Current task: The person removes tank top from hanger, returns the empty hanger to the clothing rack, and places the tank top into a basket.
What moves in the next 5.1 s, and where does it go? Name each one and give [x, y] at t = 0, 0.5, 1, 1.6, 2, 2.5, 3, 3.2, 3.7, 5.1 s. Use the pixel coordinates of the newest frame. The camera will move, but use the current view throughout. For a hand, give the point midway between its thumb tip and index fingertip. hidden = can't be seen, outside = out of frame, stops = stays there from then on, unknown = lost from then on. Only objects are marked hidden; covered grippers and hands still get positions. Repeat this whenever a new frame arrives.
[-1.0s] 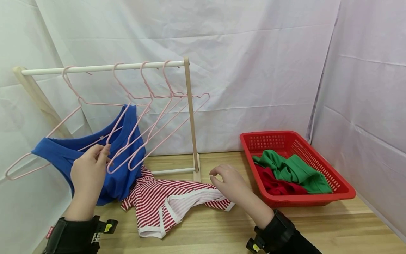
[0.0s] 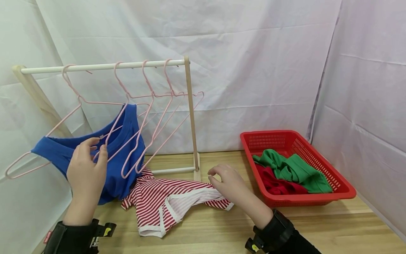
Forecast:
red and white striped shirt: [173, 199] [173, 199] [173, 199] [173, 199] [177, 199] [180, 198] [180, 198] [181, 198] [182, 198] [206, 178]
left hand: [97, 143] [98, 147] [116, 157] [152, 175] [169, 187] [173, 197] [170, 202] [171, 202] [175, 203] [177, 188]
right hand: [208, 178] [207, 179] [202, 184] [193, 194] [192, 198] [194, 202] [198, 202] [197, 196] [200, 191] [227, 156]

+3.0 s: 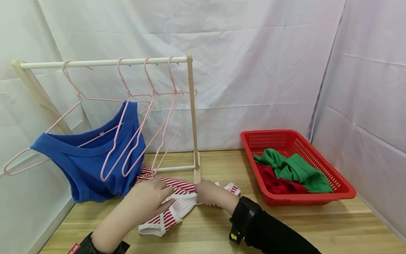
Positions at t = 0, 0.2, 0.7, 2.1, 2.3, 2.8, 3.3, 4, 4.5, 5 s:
red and white striped shirt: [180, 197] [181, 197] [182, 197] [207, 176] [212, 173] [220, 169] [224, 167] [212, 169] [210, 172] [208, 172]
left hand: [170, 200] [171, 201] [176, 202] [177, 187] [178, 186] [183, 184] [188, 181] [192, 186] [197, 191] [200, 195]
right hand: [198, 200] [197, 195] [200, 189] [228, 155] [235, 150] [248, 139] [250, 134] [227, 151] [214, 159] [208, 169]

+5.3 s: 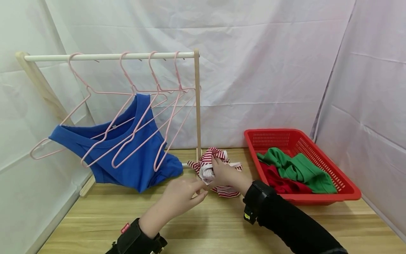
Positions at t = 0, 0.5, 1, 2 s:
left hand: [206, 194] [205, 196] [208, 201] [201, 187]
right hand: [209, 173] [214, 177] [216, 178] [221, 174]

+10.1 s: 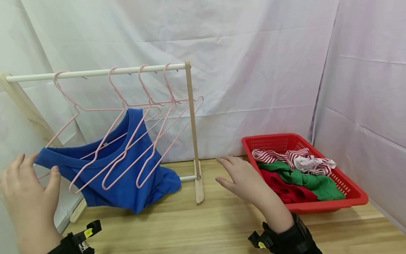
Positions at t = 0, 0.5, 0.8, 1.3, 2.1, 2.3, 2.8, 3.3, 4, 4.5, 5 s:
blue tank top: [114, 170] [114, 170] [114, 170] [115, 170] [118, 167] [121, 163] [116, 161] [107, 166] [115, 178] [119, 187] [122, 191]
pink wire hanger: [78, 109] [78, 109] [78, 109] [81, 108] [92, 105] [94, 100] [81, 95] [74, 98] [85, 108] [93, 120] [97, 129]
left hand: [37, 162] [30, 167] [28, 168] [41, 172] [61, 171] [65, 169] [53, 172] [43, 174] [52, 183] [60, 192] [70, 191]
right hand: [216, 170] [216, 172] [216, 172] [215, 174] [215, 177] [215, 177] [215, 177] [218, 177] [221, 180] [222, 183] [222, 185]

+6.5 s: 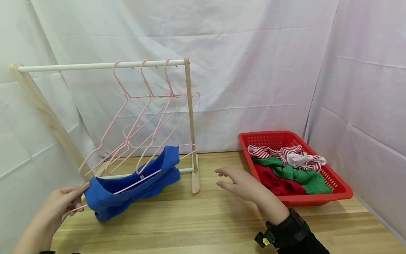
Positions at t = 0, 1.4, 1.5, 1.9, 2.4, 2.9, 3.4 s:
blue tank top: [133, 186] [159, 193] [160, 193] [163, 194] [164, 194] stops
pink wire hanger: [128, 145] [170, 155] [171, 155] [177, 157] [184, 159] [192, 164] [202, 167]
left hand: [87, 191] [119, 194] [120, 193] [127, 193] [132, 195] [137, 196] [145, 195]
right hand: [216, 179] [217, 170] [217, 172] [217, 179] [220, 182] [216, 178] [211, 174]

